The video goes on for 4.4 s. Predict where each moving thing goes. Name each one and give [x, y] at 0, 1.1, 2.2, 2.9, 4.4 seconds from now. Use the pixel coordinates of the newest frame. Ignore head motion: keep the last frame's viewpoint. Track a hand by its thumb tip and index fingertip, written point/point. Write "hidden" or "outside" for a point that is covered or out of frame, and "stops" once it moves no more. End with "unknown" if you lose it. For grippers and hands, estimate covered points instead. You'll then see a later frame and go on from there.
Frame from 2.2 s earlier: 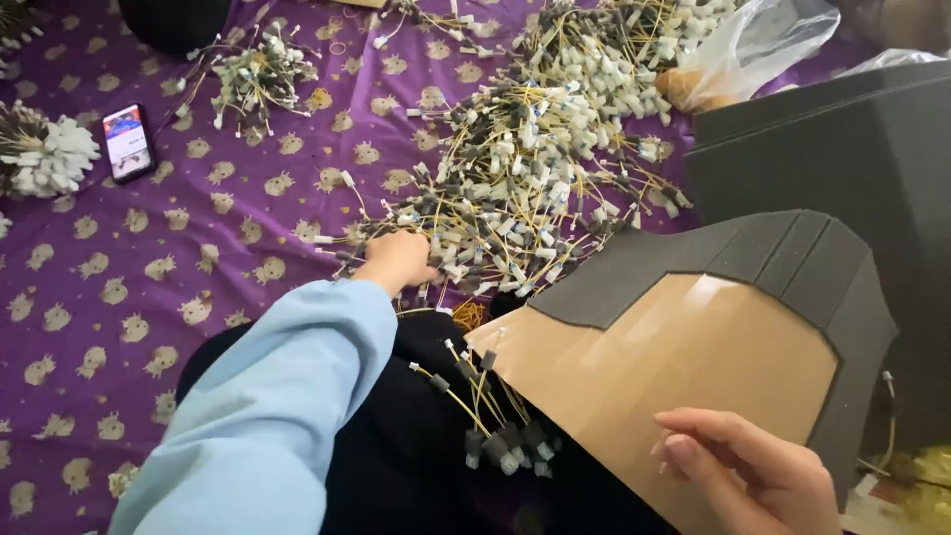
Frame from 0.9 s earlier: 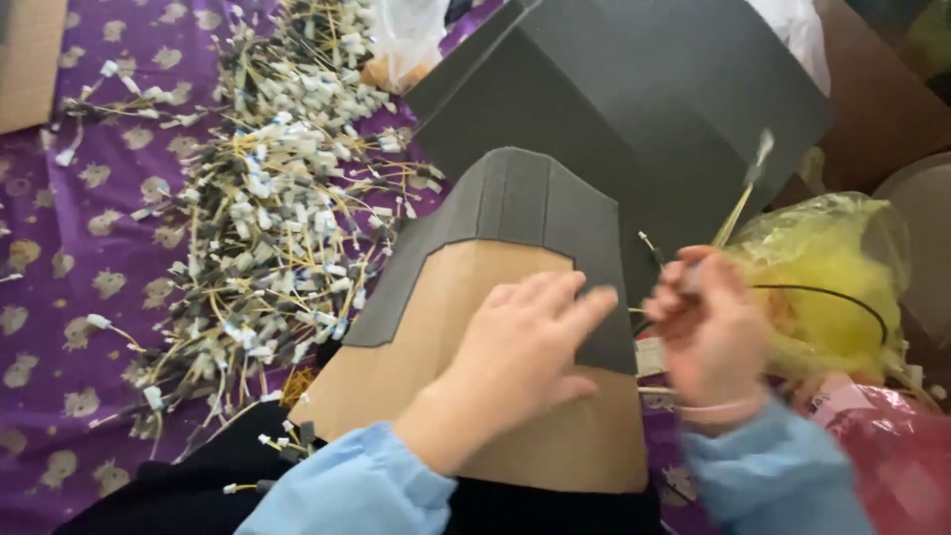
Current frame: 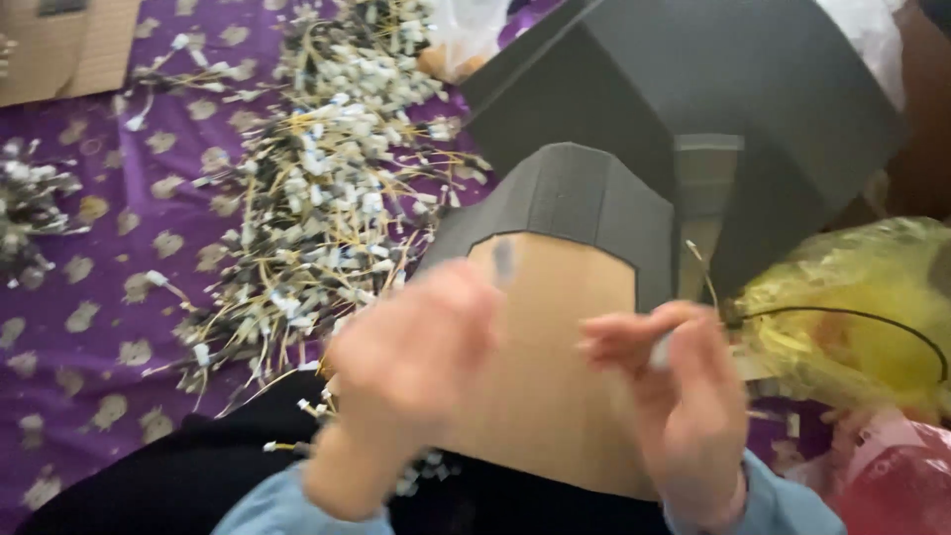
yellow wire with white connectors: [532, 303] [437, 344] [419, 363] [439, 382] [442, 387]
gray foam strip: [504, 265] [452, 423] [458, 430] [474, 382] [476, 367]
left hand: [477, 301]/[486, 282] [456, 398]/[453, 377] [476, 395]/[450, 323] [474, 408]/[449, 306] [467, 411]/[480, 367]
right hand: [685, 335]/[648, 327] [526, 375]/[501, 346] [523, 400]/[527, 376] [520, 392]/[500, 376] [514, 420]/[507, 361]

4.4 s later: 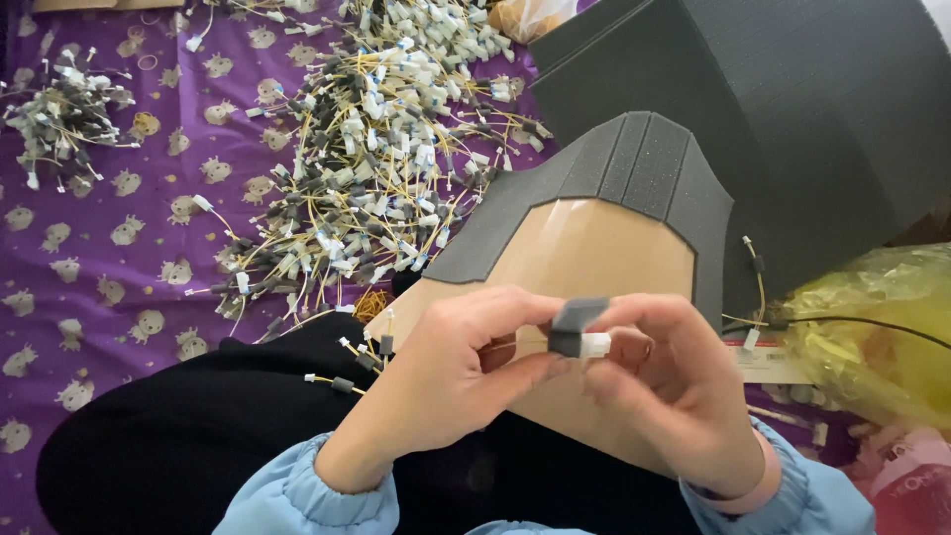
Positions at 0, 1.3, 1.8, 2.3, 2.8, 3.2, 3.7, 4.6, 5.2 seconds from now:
yellow wire with white connectors: [532, 342] [533, 371] [535, 366] [534, 369] [535, 374] [539, 375] [362, 383] hidden hidden
gray foam strip: [571, 327] [573, 362] [578, 358] [575, 366] [582, 374] [584, 376] [415, 418] hidden hidden
yellow wire with white connectors: hidden hidden hidden hidden hidden hidden hidden [259, 262] [650, 340]
left hand: [560, 369]/[581, 327] [557, 404]/[580, 360] [569, 373]/[589, 353] [572, 411]/[589, 360] [575, 413]/[600, 361] [570, 397]/[572, 383] [399, 418]/[426, 409] [244, 270]/[235, 292] [635, 330]/[628, 342]
right hand: [599, 387]/[604, 326] [599, 397]/[599, 358] [611, 391]/[620, 364] [605, 403]/[603, 368] [616, 390]/[614, 367] [608, 382]/[592, 357] [593, 388]/[592, 301] [612, 368]/[593, 340] [692, 341]/[635, 321]

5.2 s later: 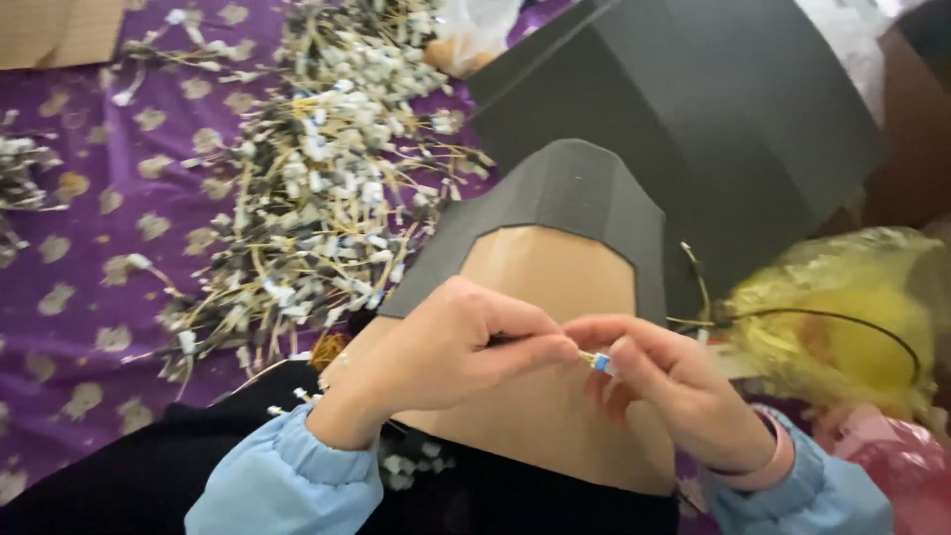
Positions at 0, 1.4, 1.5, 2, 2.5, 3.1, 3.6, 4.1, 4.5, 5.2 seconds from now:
yellow wire with white connectors: [580, 355] [778, 309] [773, 302] [690, 281] [536, 282] [485, 358] [486, 331] [489, 338] [482, 339] [468, 355]
gray foam strip: [651, 297] [685, 273] [645, 276] [537, 313] [504, 366] [496, 362] [520, 355] [517, 372] [517, 361] [516, 342]
left hand: [556, 351]/[555, 362] [674, 255]/[673, 252] [640, 275]/[648, 257] [574, 399]/[556, 334] [479, 389]/[494, 364] [483, 364]/[497, 357] [505, 378]/[485, 297] [518, 376]/[502, 309] [523, 360]/[508, 289] [474, 393]/[467, 322]
right hand: [621, 350]/[572, 335] [721, 308]/[704, 308] [718, 300]/[697, 299] [646, 341]/[613, 352] [560, 359]/[528, 309] [559, 388]/[515, 352] [555, 371]/[558, 356] [556, 374]/[560, 363] [547, 399]/[552, 370] [551, 412]/[548, 388]

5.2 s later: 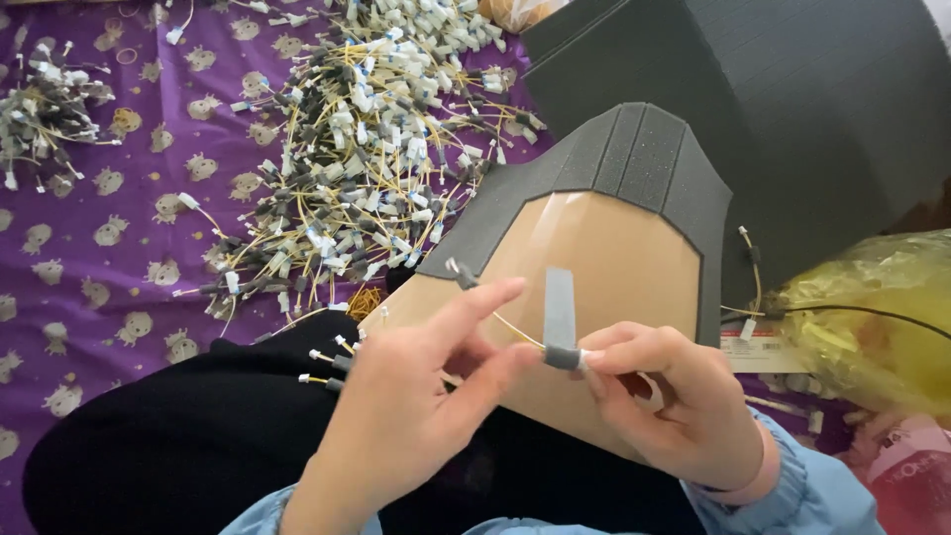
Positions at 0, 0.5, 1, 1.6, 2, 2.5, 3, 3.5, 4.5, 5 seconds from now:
yellow wire with white connectors: [513, 327] [510, 366] [511, 360] [509, 372] [509, 371] [514, 382] [514, 382] hidden hidden hidden
gray foam strip: [560, 320] [542, 323] [542, 323] [553, 355] [551, 361] [563, 370] [573, 378] [571, 379] hidden hidden
left hand: [522, 365]/[519, 291] [542, 322]/[533, 338] [553, 356]/[569, 360] [550, 402]/[567, 357] [553, 407]/[573, 365] [552, 417]/[575, 363] [558, 385]/[581, 369] [560, 399]/[554, 395] [257, 299]/[235, 291] [229, 310]/[233, 301]
right hand: [594, 394]/[597, 368] [588, 401]/[580, 377] [597, 373]/[585, 346] [593, 391]/[587, 352] [592, 395]/[587, 357] [599, 396]/[596, 365] [602, 392]/[601, 368] [591, 380]/[569, 360] [645, 367]/[629, 306] [639, 347]/[615, 313]

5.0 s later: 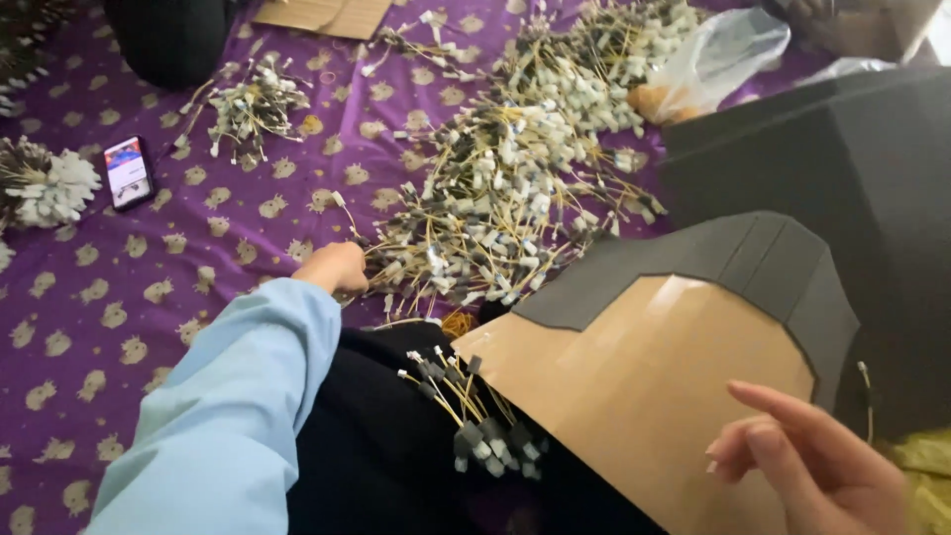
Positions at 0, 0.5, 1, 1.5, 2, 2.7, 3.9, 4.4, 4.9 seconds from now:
yellow wire with white connectors: [366, 267] [357, 261] [737, 384] outside [944, 423] [928, 389] [694, 308] [558, 283] [494, 271]
gray foam strip: hidden hidden [885, 421] [841, 383] outside [811, 409] [715, 422] [518, 282] [505, 279]
left hand: [352, 287]/[355, 280] [345, 281]/[341, 285] [764, 440]/[740, 430] [829, 440]/[818, 438] outside [846, 474]/[842, 399] [740, 406]/[734, 412] [520, 305]/[524, 275] [485, 286]/[497, 261]
right hand: [761, 437]/[738, 396] [795, 435]/[769, 401] [760, 450]/[736, 418] [943, 457]/[947, 435] [909, 459]/[909, 436] [899, 448]/[894, 389] [764, 431]/[749, 412] [820, 398]/[816, 382] [776, 416]/[768, 398]

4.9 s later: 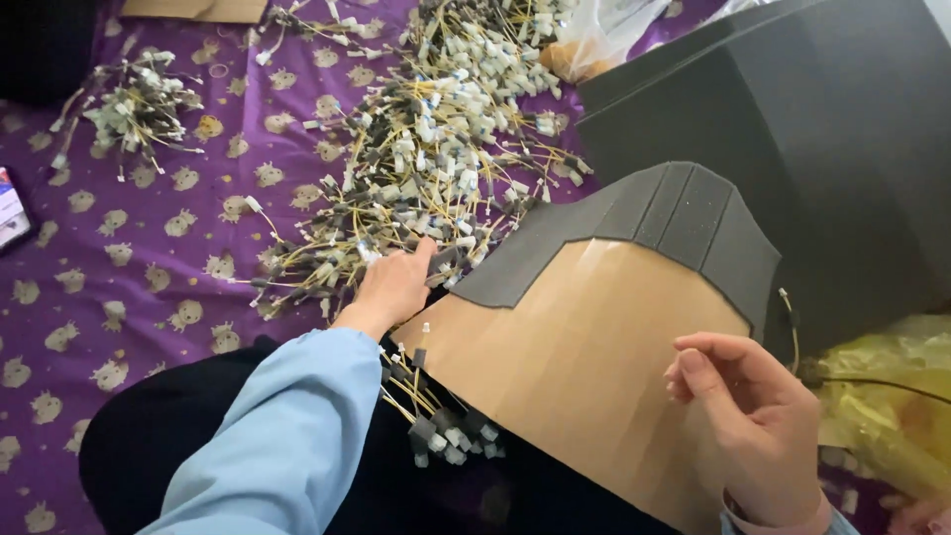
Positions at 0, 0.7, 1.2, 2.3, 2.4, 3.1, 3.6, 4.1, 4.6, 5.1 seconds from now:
yellow wire with white connectors: [423, 265] [570, 323] [606, 303] [602, 303] [603, 302] [599, 301] [585, 294] [585, 325] [587, 383] [580, 364]
gray foam strip: [437, 270] [547, 267] [537, 275] [639, 350] [640, 351] [638, 347] [636, 357] [635, 366] [627, 338] [635, 346]
left hand: [417, 281]/[425, 254] [580, 333]/[551, 262] [573, 328]/[542, 268] [634, 357]/[623, 378] [634, 356]/[621, 378] [632, 355]/[616, 376] [636, 345]/[620, 361] [630, 374]/[630, 319] [622, 336]/[594, 334] [641, 369]/[640, 358]
right hand: [689, 366]/[681, 350] [621, 374]/[595, 366] [651, 367]/[616, 360] [653, 392]/[678, 366] [655, 391]/[681, 367] [656, 383]/[675, 359] [638, 390]/[642, 377] [660, 401]/[685, 384] [645, 425]/[637, 421] [650, 419]/[655, 384]

